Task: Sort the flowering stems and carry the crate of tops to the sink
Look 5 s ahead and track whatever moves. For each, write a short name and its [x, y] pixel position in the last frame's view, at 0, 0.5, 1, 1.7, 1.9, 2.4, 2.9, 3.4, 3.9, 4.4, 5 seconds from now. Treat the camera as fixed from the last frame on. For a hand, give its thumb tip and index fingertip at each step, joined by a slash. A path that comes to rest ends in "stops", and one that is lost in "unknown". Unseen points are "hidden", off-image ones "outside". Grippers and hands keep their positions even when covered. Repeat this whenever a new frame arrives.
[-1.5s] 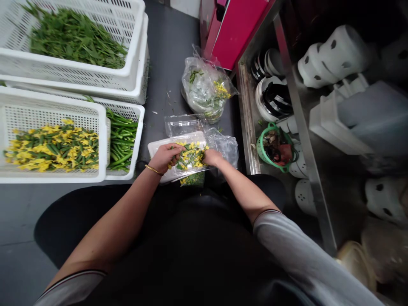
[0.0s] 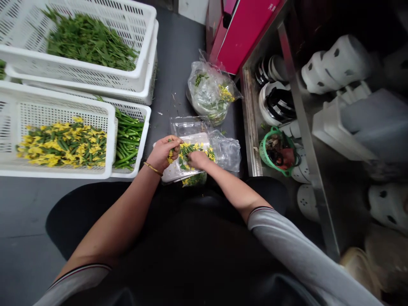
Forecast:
bunch of yellow flowering stems: [171, 154] [184, 154] [172, 156] [184, 154] [183, 153] [169, 153] [174, 154] [175, 148] [165, 152] [167, 153] [175, 155]
left hand: [184, 141]/[181, 143] [197, 155]/[191, 158] [186, 143]/[183, 147] [195, 157]/[194, 157] [194, 157]/[193, 158] [182, 148]/[183, 152] [185, 143]/[184, 144] [189, 143]/[182, 144] [173, 139]/[171, 141] [178, 138]/[177, 139] [189, 144]/[182, 147]
right hand: [190, 161]/[191, 159] [191, 156]/[194, 157] [189, 163]/[191, 161] [195, 152]/[198, 153] [196, 152]/[199, 153] [209, 156]/[205, 152] [202, 156]/[201, 155] [187, 145]/[193, 149] [192, 159]/[191, 158] [188, 158]/[190, 158] [189, 154]/[191, 156]

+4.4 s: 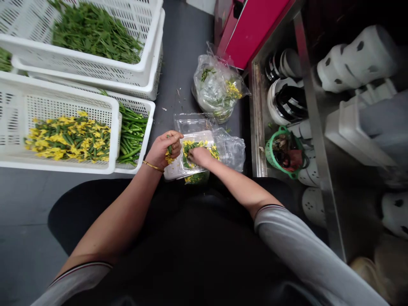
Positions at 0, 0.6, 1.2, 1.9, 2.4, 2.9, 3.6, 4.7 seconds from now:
bunch of yellow flowering stems: [170, 152] [178, 153] [177, 157] [169, 151] [181, 154] [185, 152] [169, 151] [175, 154]
left hand: [181, 137]/[181, 138] [192, 143]/[185, 146] [193, 144]/[183, 148] [174, 134]/[175, 140] [196, 150]/[190, 149] [197, 156]/[195, 155] [177, 135]/[177, 136] [187, 142]/[184, 142]
right hand: [191, 157]/[193, 156] [192, 153]/[195, 155] [203, 154]/[203, 156] [199, 157]/[196, 155] [196, 153]/[198, 151] [192, 147]/[198, 152] [182, 162]/[185, 157] [184, 157]/[188, 155]

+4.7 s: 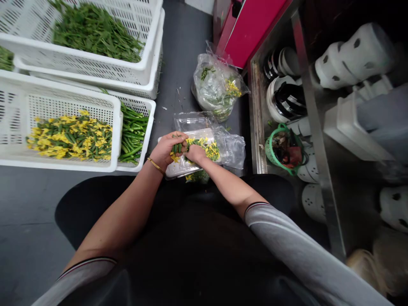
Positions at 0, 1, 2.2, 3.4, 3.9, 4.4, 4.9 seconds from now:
bunch of yellow flowering stems: [177, 150] [173, 145] [99, 117] hidden hidden hidden hidden
bunch of yellow flowering stems: hidden hidden hidden hidden [179, 134] [187, 141] [168, 131]
left hand: [188, 138]/[184, 138] [183, 137]/[179, 135] [114, 105]/[101, 106] [189, 127]/[183, 130] [181, 128]/[180, 128] [195, 137]/[189, 139] [171, 118]/[173, 122]
right hand: [184, 154]/[188, 153] [193, 148]/[193, 147] [217, 151]/[216, 150] [194, 137]/[195, 143] [205, 141]/[205, 143] [195, 145]/[196, 145] [202, 143]/[199, 143]

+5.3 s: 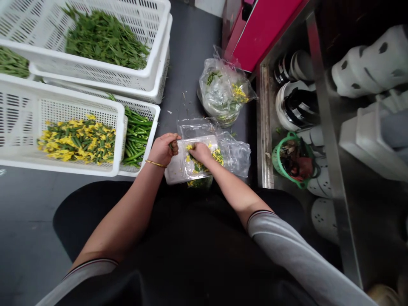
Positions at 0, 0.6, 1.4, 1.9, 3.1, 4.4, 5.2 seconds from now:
bunch of yellow flowering stems: [172, 147] [190, 152] [187, 148] [186, 150] [179, 147] [177, 148] [183, 153]
left hand: [179, 135]/[179, 138] [197, 152]/[198, 154] [192, 138]/[192, 143] [196, 145]/[195, 145] [190, 142]/[188, 143] [185, 140]/[181, 143] [197, 148]/[193, 148]
right hand: [191, 150]/[193, 150] [201, 148]/[205, 151] [201, 146]/[203, 150] [209, 149]/[209, 148] [190, 161]/[190, 159] [207, 158]/[207, 158] [204, 155]/[203, 153]

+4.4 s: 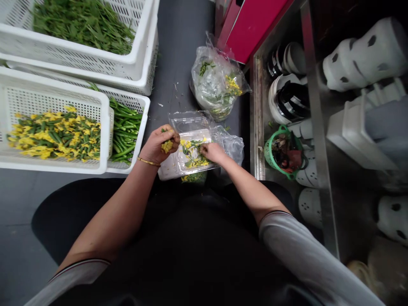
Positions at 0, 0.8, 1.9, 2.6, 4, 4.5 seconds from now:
bunch of yellow flowering stems: [168, 143] [175, 149] [169, 145] [179, 146] [179, 152] [168, 144]
left hand: [176, 134]/[172, 137] [189, 143]/[185, 143] [170, 129]/[178, 126] [193, 141]/[189, 140] [187, 145]/[185, 146] [182, 137]/[177, 139]
right hand: [201, 153]/[201, 153] [197, 150]/[196, 148] [207, 143]/[206, 143] [197, 146]/[197, 146] [203, 136]/[205, 141] [198, 147]/[199, 144]

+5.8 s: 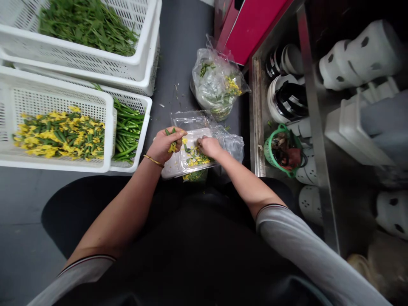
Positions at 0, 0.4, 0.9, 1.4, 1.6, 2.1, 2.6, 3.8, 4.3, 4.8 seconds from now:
bunch of yellow flowering stems: [172, 142] [173, 142] [179, 150] [165, 143] [169, 142] [173, 142] [173, 140] [183, 147] [174, 140] [170, 137]
left hand: [186, 134]/[184, 136] [187, 135]/[183, 137] [194, 140]/[187, 144] [167, 129]/[175, 131] [182, 133]/[179, 136] [179, 134]/[179, 137] [183, 133]/[179, 135] [192, 144]/[188, 144] [180, 136]/[179, 136] [180, 134]/[180, 131]
right hand: [199, 147]/[198, 145] [195, 145]/[195, 145] [191, 135]/[196, 142] [196, 146]/[197, 143] [194, 149]/[196, 148] [209, 153]/[208, 154] [205, 144]/[204, 144] [187, 151]/[191, 154] [209, 147]/[209, 145] [204, 151]/[203, 150]

